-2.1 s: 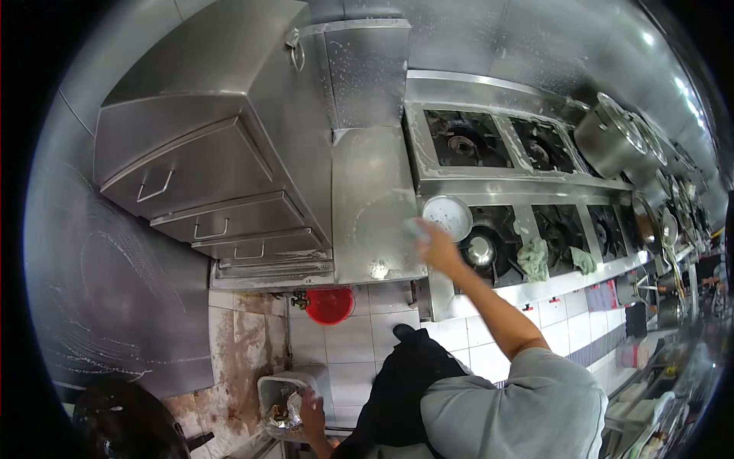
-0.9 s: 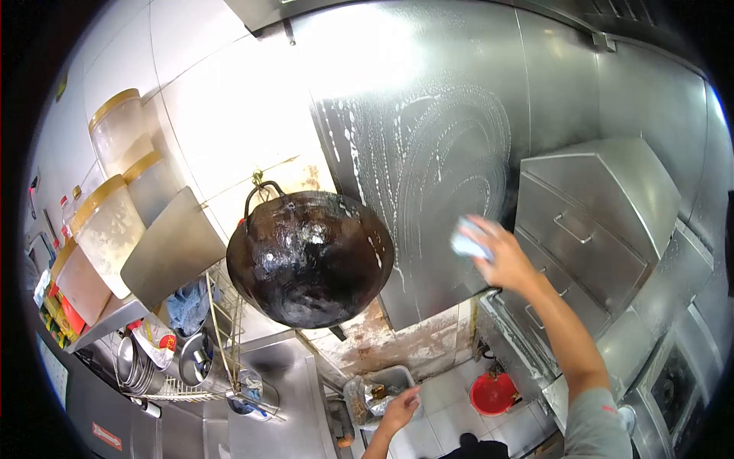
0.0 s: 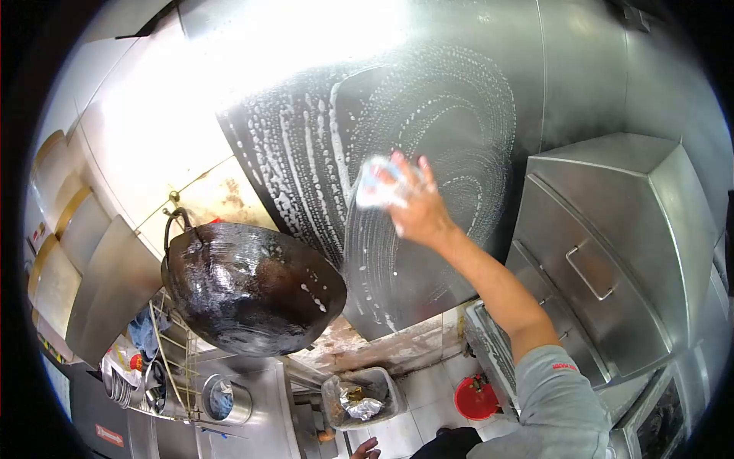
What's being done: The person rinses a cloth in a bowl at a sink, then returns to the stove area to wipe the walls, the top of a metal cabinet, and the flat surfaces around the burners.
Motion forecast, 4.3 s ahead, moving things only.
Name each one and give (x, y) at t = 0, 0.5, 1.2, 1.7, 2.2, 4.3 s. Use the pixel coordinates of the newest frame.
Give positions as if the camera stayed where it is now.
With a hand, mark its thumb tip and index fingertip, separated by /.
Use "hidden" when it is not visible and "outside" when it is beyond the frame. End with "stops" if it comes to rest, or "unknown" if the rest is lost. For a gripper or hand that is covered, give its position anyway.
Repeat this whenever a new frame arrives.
blue and white soapy sponge: (380, 184) (415, 189) (464, 274) (469, 276) (428, 275) (364, 344)
left hand: (378, 448)/(373, 436) (371, 455)/(368, 444) outside outside stops
right hand: (395, 211)/(368, 202) (423, 214)/(409, 190) (463, 275)/(478, 272) (444, 282)/(462, 278) (407, 285)/(436, 269) (360, 334)/(358, 333)

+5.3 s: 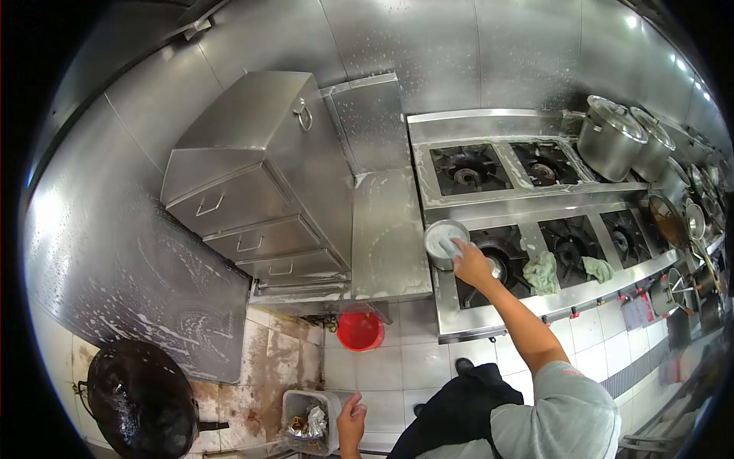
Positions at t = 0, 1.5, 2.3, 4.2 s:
blue and white soapy sponge: (451, 247) (318, 153) (326, 205) hidden
left hand: (363, 404)/(356, 392) (303, 317)/(304, 312) (297, 281)/(298, 276) unknown
right hand: (458, 254)/(455, 237) (321, 160)/(322, 145) (327, 213)/(328, 194) unknown

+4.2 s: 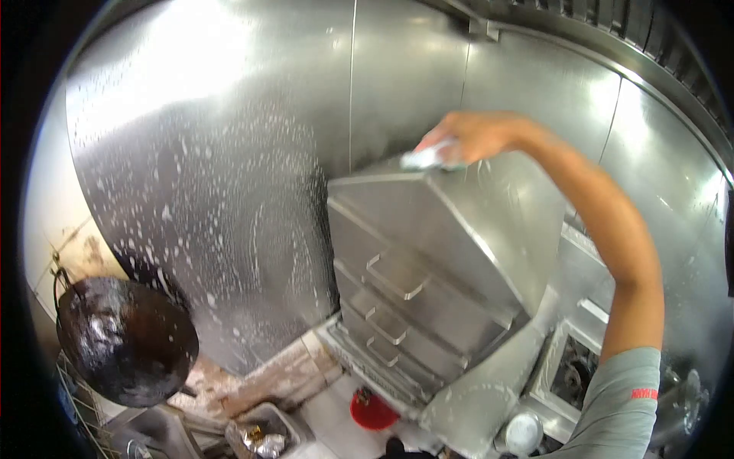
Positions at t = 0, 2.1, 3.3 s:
blue and white soapy sponge: hidden (488, 451) outside
small metal bowl of soapy water: (522, 434) (488, 456) outside

